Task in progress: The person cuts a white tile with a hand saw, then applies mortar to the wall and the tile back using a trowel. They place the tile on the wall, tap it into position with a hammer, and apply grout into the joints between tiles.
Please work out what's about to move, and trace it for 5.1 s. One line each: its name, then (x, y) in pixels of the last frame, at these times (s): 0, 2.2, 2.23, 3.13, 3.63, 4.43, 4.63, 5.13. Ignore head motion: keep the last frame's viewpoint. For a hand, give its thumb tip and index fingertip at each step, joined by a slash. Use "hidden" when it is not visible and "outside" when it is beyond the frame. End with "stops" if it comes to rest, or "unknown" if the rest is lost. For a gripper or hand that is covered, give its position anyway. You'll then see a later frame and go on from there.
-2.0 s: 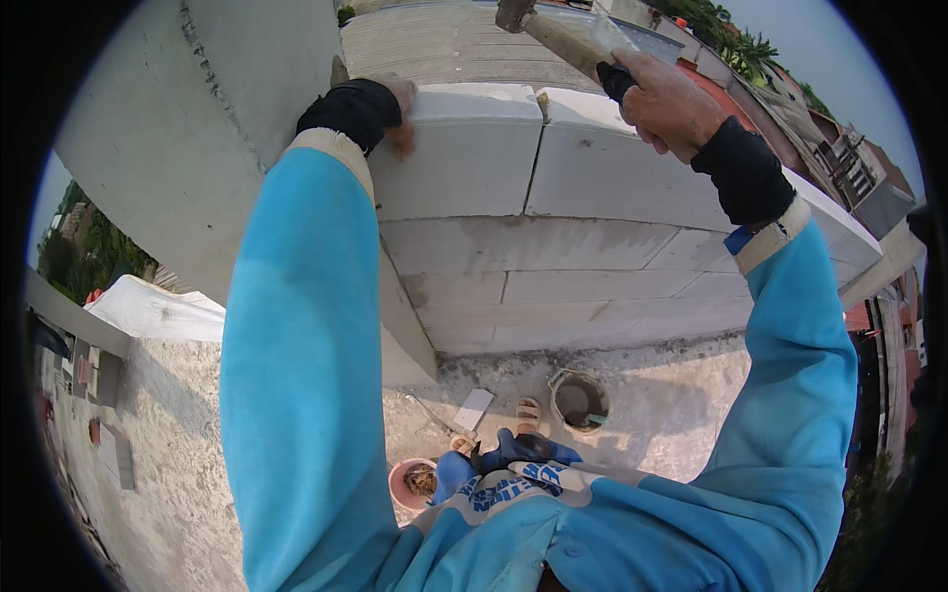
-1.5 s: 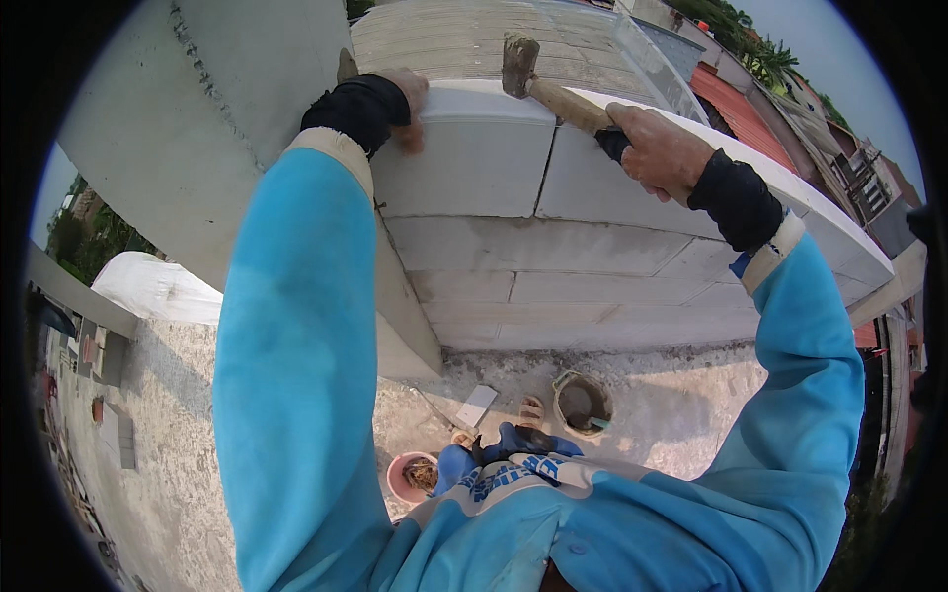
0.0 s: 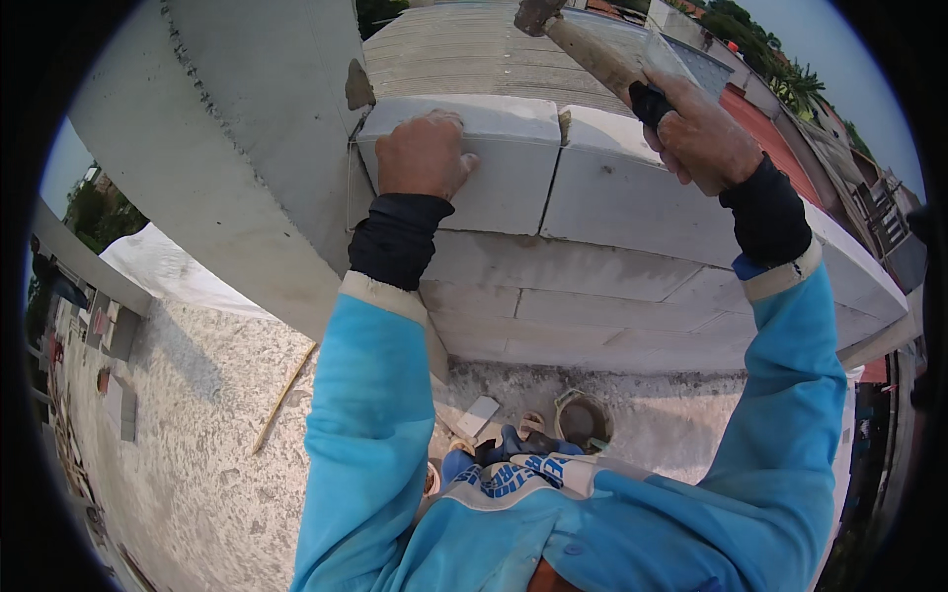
hatchet with wooden handle: (590, 56) (455, 291) (451, 286) (582, 139) (659, 56) (558, 17) (524, 45) (501, 69)
left hand: (469, 160)/(449, 121) (404, 145)/(416, 118) (404, 145)/(418, 117) (403, 145)/(420, 112) (469, 171)/(443, 117) (488, 186)/(463, 123) (487, 185)/(459, 125) (485, 187)/(424, 114)
right hand: (643, 140)/(626, 109) (494, 328)/(496, 301) (489, 323)/(492, 297) (645, 174)/(624, 158) (718, 110)/(684, 60) (626, 43)/(580, 25) (566, 57)/(555, 48) (549, 70)/(546, 63)

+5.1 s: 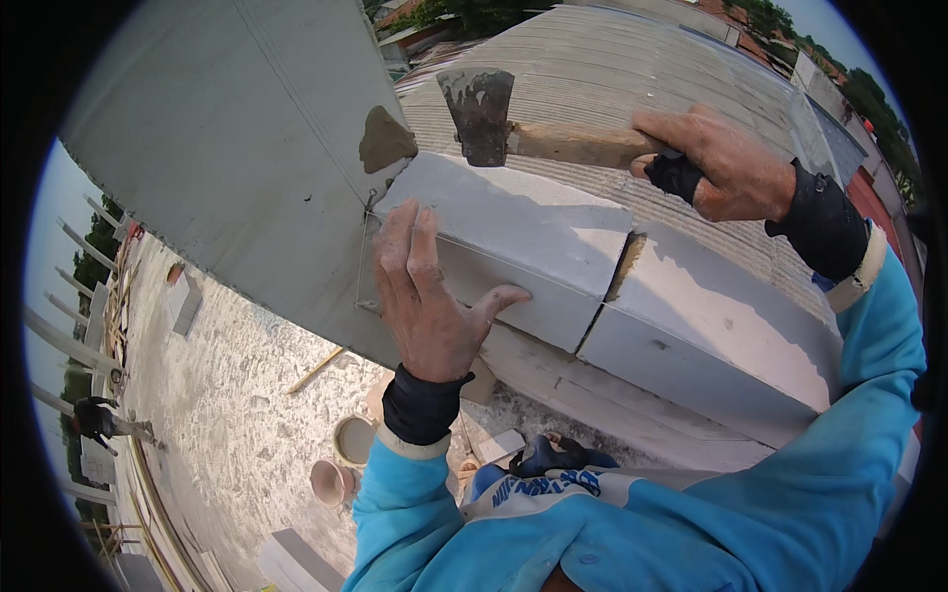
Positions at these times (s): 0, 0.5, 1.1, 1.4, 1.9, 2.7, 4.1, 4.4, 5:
hatchet with wooden handle: (570, 145) (607, 180) (729, 245) (832, 330) hidden (702, 215) (685, 305) (549, 426) (567, 519)
left hand: (521, 294)/(435, 212) (519, 290)/(426, 202) (514, 258)/(524, 246) (515, 241)/(525, 243) (509, 254)/(510, 168) (471, 217)/(496, 180) (464, 220)/(506, 169) (473, 224)/(498, 164) (481, 231)/(499, 170)
right hand: (637, 162)/(638, 145) (688, 206)/(669, 179) unknown

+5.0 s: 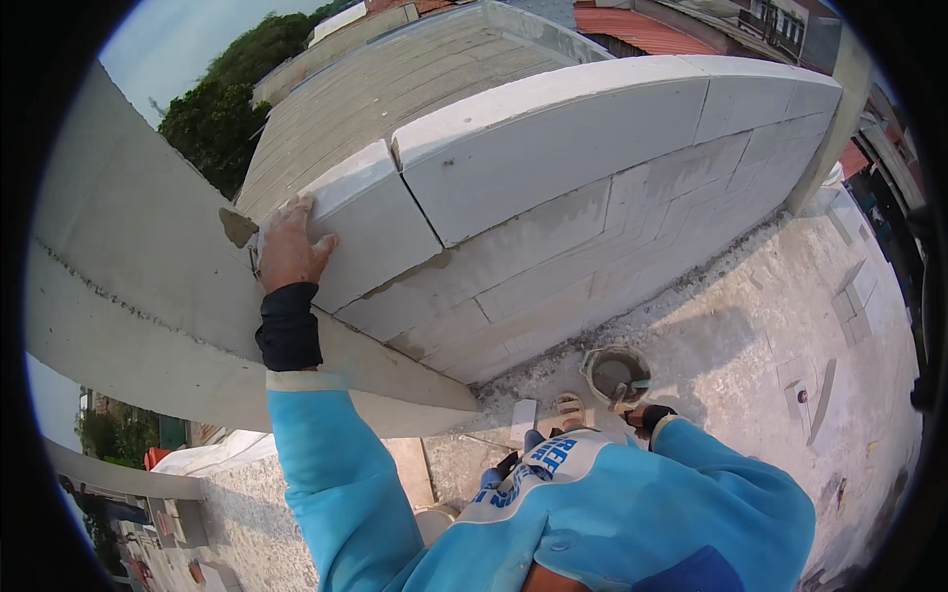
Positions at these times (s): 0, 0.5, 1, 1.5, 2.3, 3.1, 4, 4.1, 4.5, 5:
hatchet with wooden handle: (622, 406) (637, 450) (577, 436) (528, 405) stops
trowel with teal handle: (635, 385) (635, 385) (635, 385) (634, 378) (621, 378) (639, 365) (450, 138) (441, 141) (514, 168) (451, 150)
left hand: (325, 236)/(306, 195) (503, 451)/(494, 429) (462, 554)/(456, 552) (490, 543)/(481, 541) (510, 532)/(500, 533) (510, 511)/(505, 505) (299, 399)/(282, 383) (239, 388)/(213, 375) (202, 343)/(156, 337) (211, 344)/(162, 337)
right hand: (622, 415)/(629, 424) (629, 461)/(637, 469) (571, 438)/(584, 440) (627, 391)/(638, 382) (623, 389)/(624, 391) (648, 393)/(648, 385) (499, 218)/(485, 167) (500, 223)/(479, 173) (597, 227)/(558, 181) (547, 212)/(505, 171)

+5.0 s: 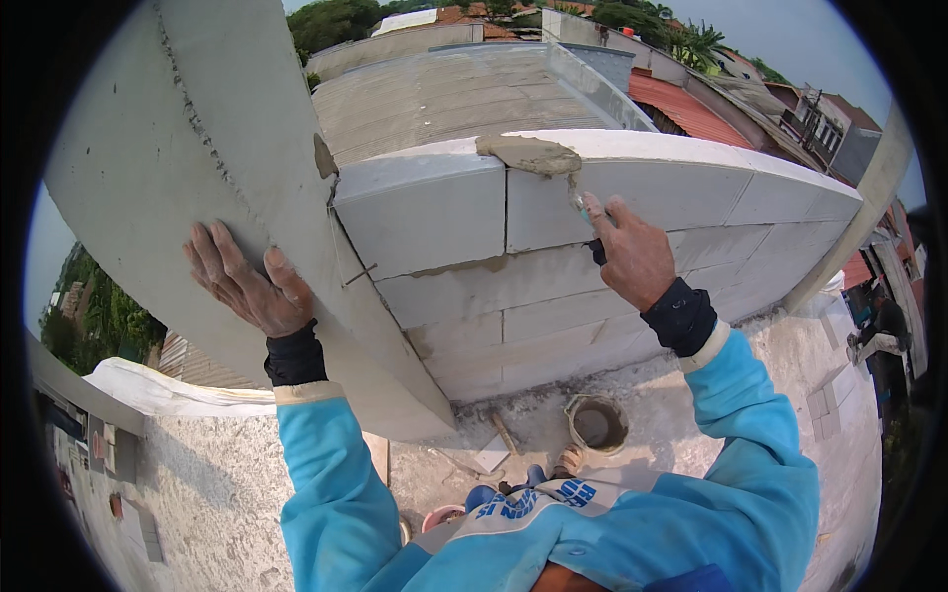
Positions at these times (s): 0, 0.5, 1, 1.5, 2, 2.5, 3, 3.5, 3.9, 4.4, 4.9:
trowel with teal handle: (560, 166) (557, 141) (583, 173) (599, 179) (511, 188) (547, 140) (546, 207) (651, 207) (523, 313) (437, 310) (530, 294)
left hand: (268, 254)/(217, 222) (270, 252)/(219, 219) (269, 260)/(220, 224) (267, 260)/(220, 226) (271, 257)/(221, 223) (274, 253)/(225, 221) (272, 259)/(223, 225) (267, 263)/(220, 228) (264, 261)/(219, 226) (261, 270)/(207, 234) (254, 275)/(195, 236)
right hand: (615, 244)/(593, 200) (596, 212)/(578, 171) (633, 255)/(616, 206) (622, 268)/(617, 229) (545, 209)/(541, 215) (550, 223)/(555, 183) (593, 283)/(579, 230) (659, 283)/(658, 247) (539, 359)/(539, 337) (452, 362)/(449, 333) (535, 343)/(536, 313)

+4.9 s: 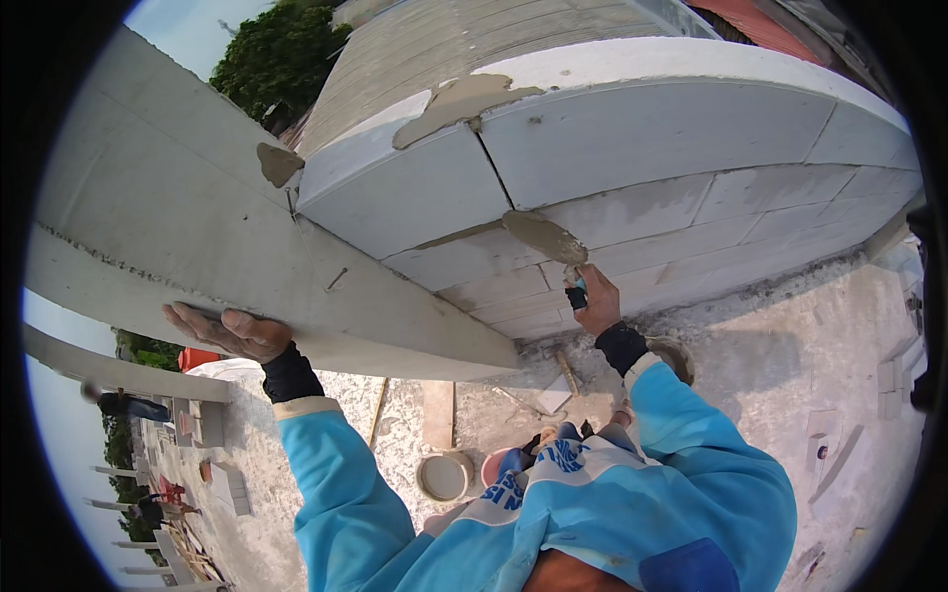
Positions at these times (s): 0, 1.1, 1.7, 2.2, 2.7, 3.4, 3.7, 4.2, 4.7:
trowel with teal handle: (563, 249) (580, 195) (566, 219) (561, 207) (578, 199) (570, 257) (567, 274) (508, 253) (646, 202)
right hand: (577, 300)/(575, 267) (568, 262)/(564, 252) (560, 283)/(566, 278) (567, 268)/(568, 267) (606, 257)/(611, 239) (570, 302)/(570, 301) (573, 319)/(579, 304) (519, 313)/(519, 282) (611, 252)/(622, 244)

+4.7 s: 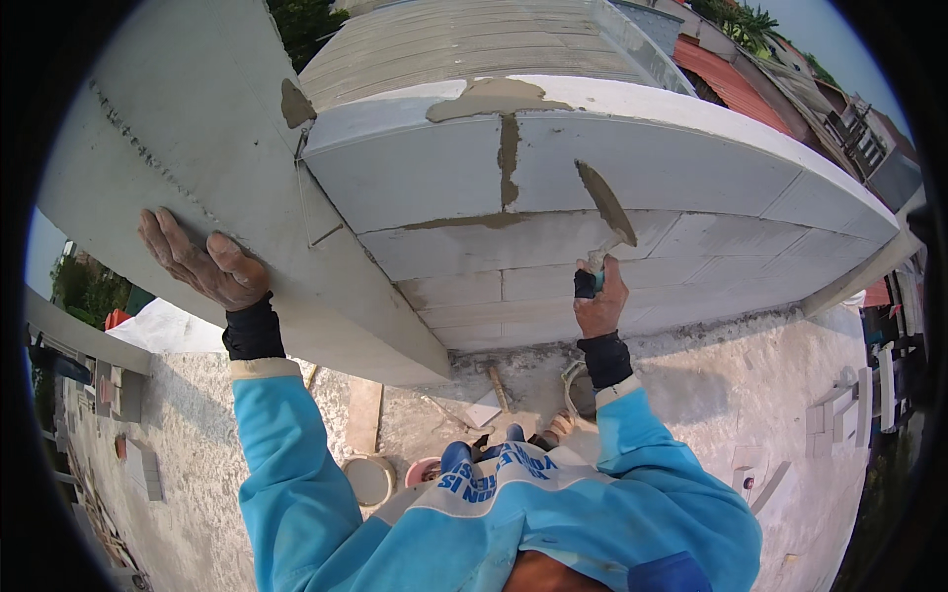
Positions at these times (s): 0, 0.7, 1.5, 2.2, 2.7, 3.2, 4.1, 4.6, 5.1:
trowel with teal handle: (619, 226) (535, 235) (660, 191) (540, 66) (385, 102) (416, 98) (578, 97) (597, 422) (606, 396)
left hand: (216, 243)/(164, 206) (214, 240)/(166, 204) (219, 235)/(171, 202) (241, 215)/(190, 186) (238, 221)/(194, 188) (237, 224)/(189, 193) (221, 239)/(174, 205) (193, 244)/(142, 214) (411, 358)/(384, 328)
right hand: (580, 265)/(591, 260) (519, 286)/(521, 283) (620, 240)/(633, 229) (618, 84)/(609, 88) (392, 47)/(424, 74) (424, 49)/(454, 53) (598, 211)/(602, 181) (588, 433)/(589, 433) (596, 407)/(598, 412)

